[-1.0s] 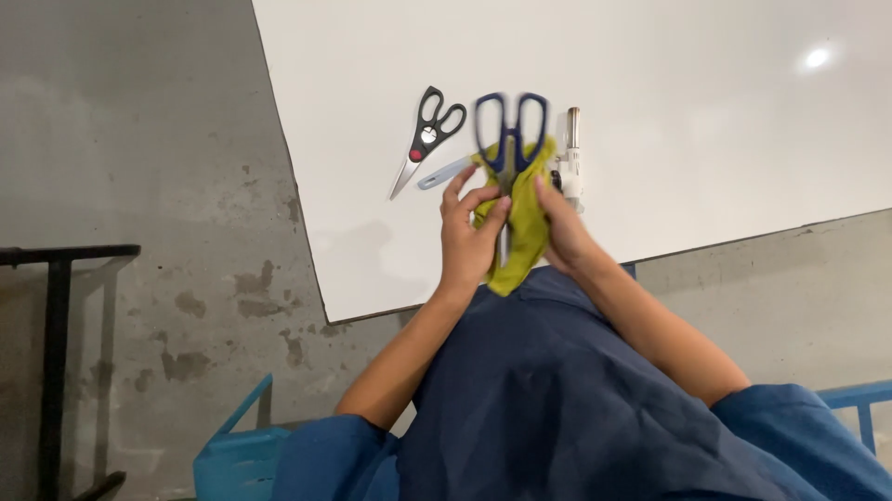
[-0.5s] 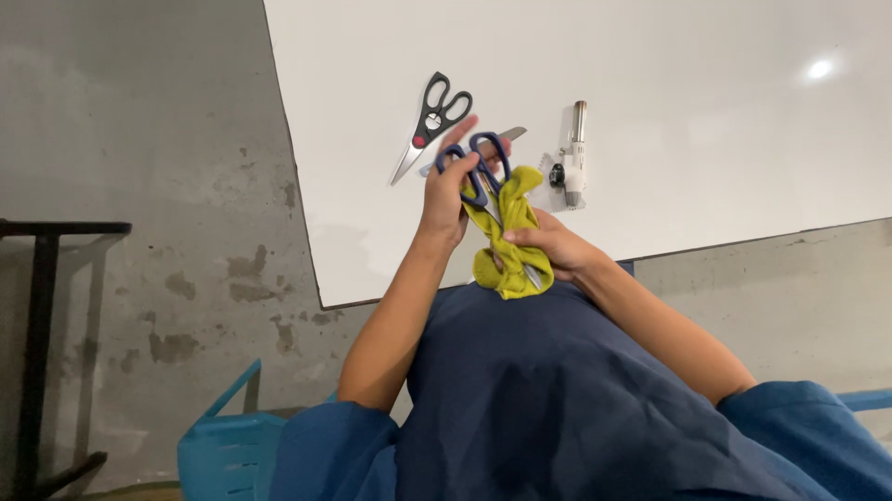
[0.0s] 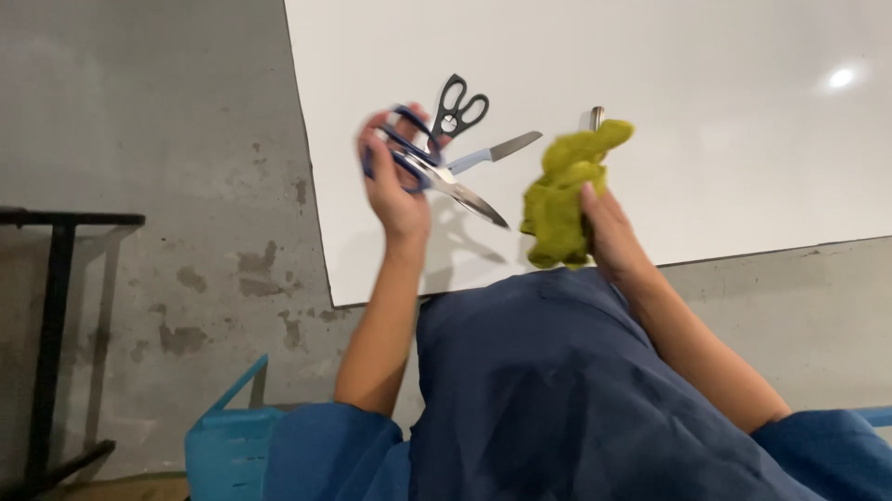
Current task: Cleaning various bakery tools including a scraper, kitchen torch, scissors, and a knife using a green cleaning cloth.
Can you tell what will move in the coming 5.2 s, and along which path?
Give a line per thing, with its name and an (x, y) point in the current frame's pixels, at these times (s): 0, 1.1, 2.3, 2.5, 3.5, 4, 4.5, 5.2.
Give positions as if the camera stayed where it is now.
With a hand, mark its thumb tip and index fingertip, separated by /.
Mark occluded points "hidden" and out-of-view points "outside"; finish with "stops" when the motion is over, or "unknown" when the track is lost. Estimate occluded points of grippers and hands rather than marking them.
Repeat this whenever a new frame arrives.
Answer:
blue-handled scissors: (432, 173) (382, 181) (391, 189) stops
green cleaning cloth: (566, 195) (606, 222) (550, 172) (539, 183) (544, 176) (562, 201) (534, 238) (537, 181)
knife with light blue handle: (491, 153) (491, 153) hidden hidden (533, 200) (541, 188) (529, 196) (502, 161)
left hand: (371, 141)/(385, 116) (344, 220)/(347, 216) (527, 202)/(536, 206) (532, 206)/(532, 213) (526, 211)/(532, 201) (530, 201)/(532, 200) (539, 194)/(534, 158) (500, 162)/(485, 150)
right hand: (586, 183)/(567, 171) (645, 192)/(616, 191) (562, 197)/(572, 165) (546, 191)/(550, 161) (551, 192)/(551, 160) (588, 176)/(559, 168) (552, 199)/(517, 202) (518, 211)/(530, 168)

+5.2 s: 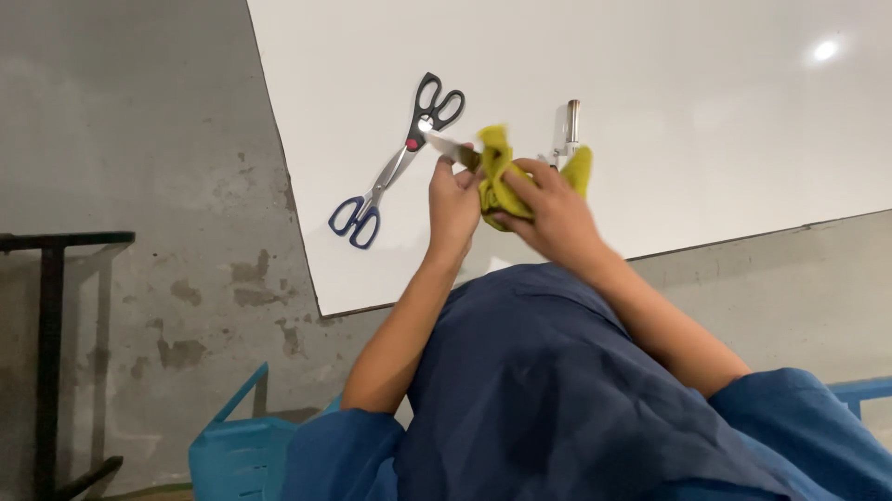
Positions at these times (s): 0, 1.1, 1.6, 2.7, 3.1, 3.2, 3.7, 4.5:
blue-handled scissors: (372, 198) (372, 198) (372, 198) (375, 191) (369, 178) (378, 169) (397, 182) (410, 242)
green cleaning cloth: (519, 181) (591, 156) (665, 129) stops
knife with light blue handle: (481, 163) (532, 239) (486, 201) (501, 193) (504, 186) (498, 184) (496, 182) (487, 190)
left hand: (481, 163)/(466, 152) (536, 258)/(553, 227) (484, 194)/(493, 188) (387, 222)/(357, 191) (395, 195)/(370, 195) (404, 181)/(376, 189) (407, 205)/(409, 191) (433, 245)/(425, 227)
right hand: (500, 213)/(510, 169) (602, 128)/(612, 130) (542, 210)/(547, 180) (503, 212)/(508, 199) (506, 204)/(512, 191) (502, 202)/(506, 187) (508, 207)/(505, 179) (498, 211)/(498, 191)

